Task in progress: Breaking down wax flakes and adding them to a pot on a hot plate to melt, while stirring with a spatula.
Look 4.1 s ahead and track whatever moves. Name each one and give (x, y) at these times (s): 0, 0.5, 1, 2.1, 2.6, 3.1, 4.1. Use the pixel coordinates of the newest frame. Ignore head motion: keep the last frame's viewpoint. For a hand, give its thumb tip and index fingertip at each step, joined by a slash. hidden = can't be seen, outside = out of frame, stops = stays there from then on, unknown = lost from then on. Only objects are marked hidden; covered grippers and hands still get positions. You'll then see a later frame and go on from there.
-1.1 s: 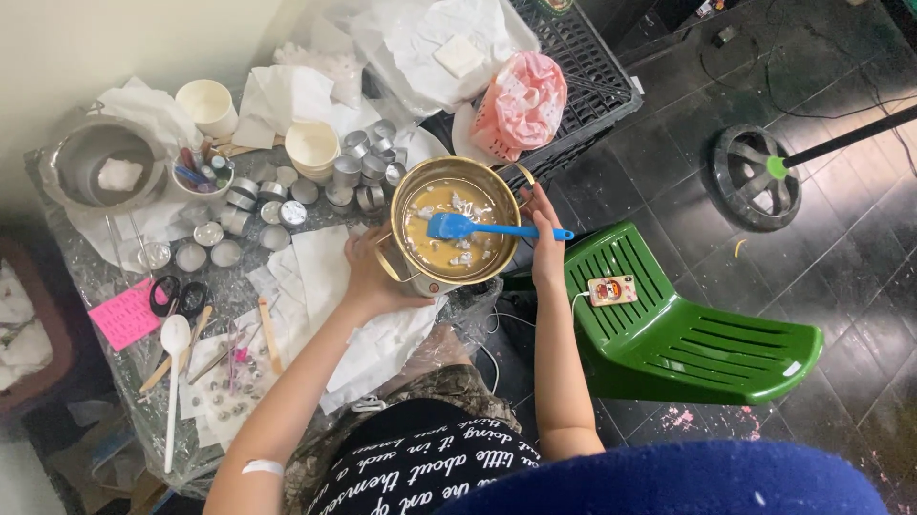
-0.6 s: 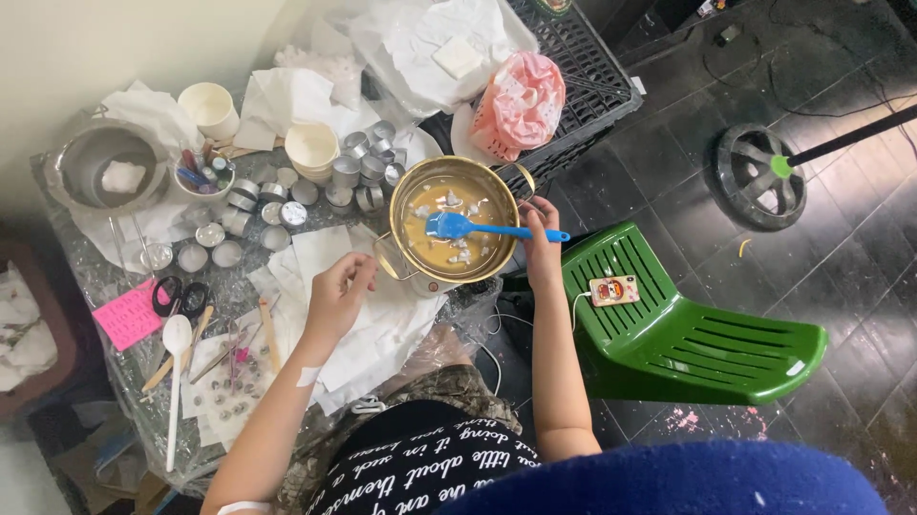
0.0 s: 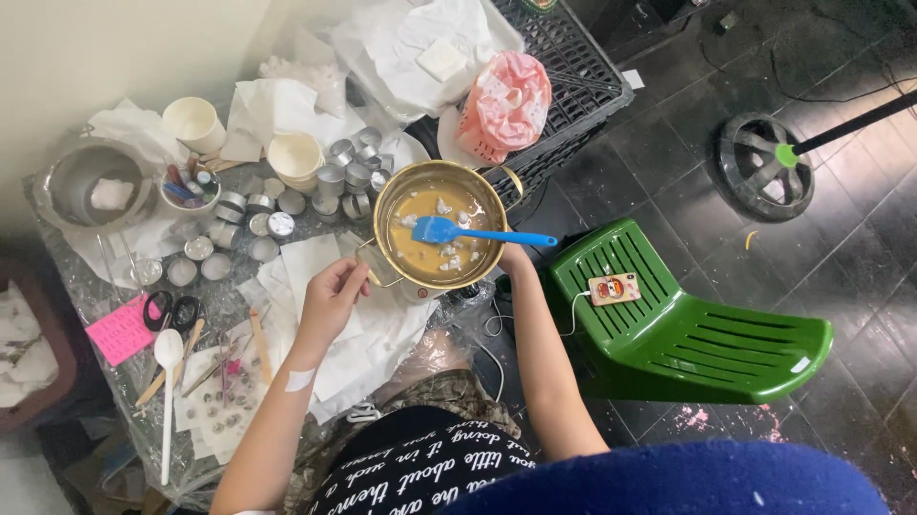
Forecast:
blue silicone spatula: (476, 233) (476, 233) (476, 233) (476, 233) (476, 233) (477, 225) (458, 248)
right hand: (478, 235)/(473, 225) (482, 224)/(472, 220) (479, 226)/(467, 225) (478, 220)/(468, 215) (496, 230)/(491, 221) (524, 234)/(524, 227) (491, 264)/(493, 258)

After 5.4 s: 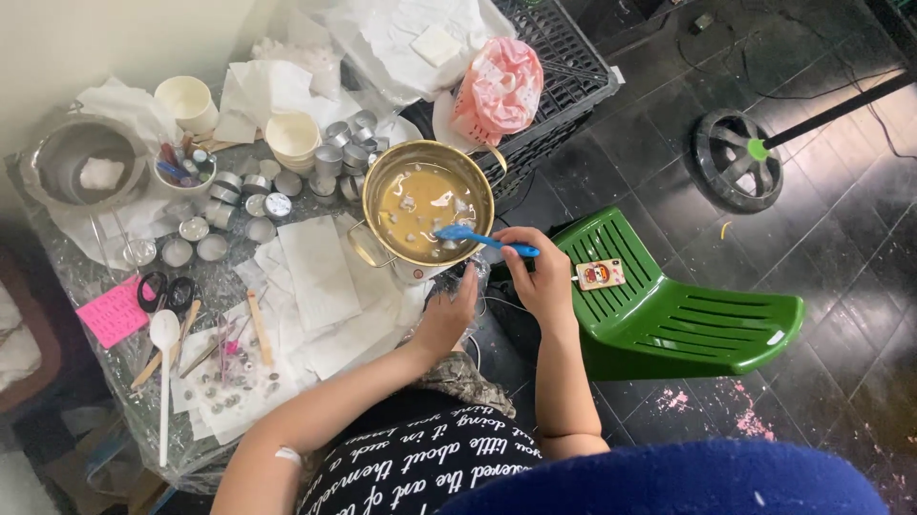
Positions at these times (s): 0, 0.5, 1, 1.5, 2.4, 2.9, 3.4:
blue silicone spatula: (483, 239) (488, 235) (491, 231) (473, 241) (488, 227) (471, 226) (455, 182)
left hand: (455, 300)/(470, 272) (479, 290)/(480, 281) (506, 303)/(494, 284) (360, 267)/(345, 272) (368, 265)/(384, 265) stops
right hand: (504, 246)/(507, 237) (512, 244)/(514, 236) (515, 242)/(518, 234) (500, 254)/(499, 245) (517, 234)/(512, 234) (497, 233)/(496, 232) (473, 159)/(472, 153)

